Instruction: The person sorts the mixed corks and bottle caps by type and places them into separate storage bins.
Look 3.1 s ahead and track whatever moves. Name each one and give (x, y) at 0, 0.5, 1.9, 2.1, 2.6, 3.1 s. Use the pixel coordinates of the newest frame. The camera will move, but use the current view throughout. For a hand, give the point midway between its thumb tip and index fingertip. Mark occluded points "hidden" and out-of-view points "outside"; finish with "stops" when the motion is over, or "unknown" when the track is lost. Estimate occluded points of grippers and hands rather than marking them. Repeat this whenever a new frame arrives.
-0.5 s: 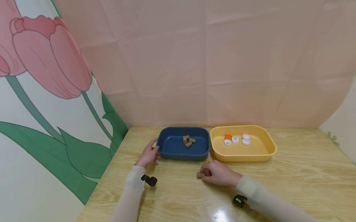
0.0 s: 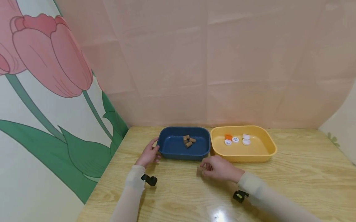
brown cork: (201, 169) (202, 158) (190, 138) (190, 138) (191, 139) hidden
right hand: (208, 171) (209, 160) (199, 140) stops

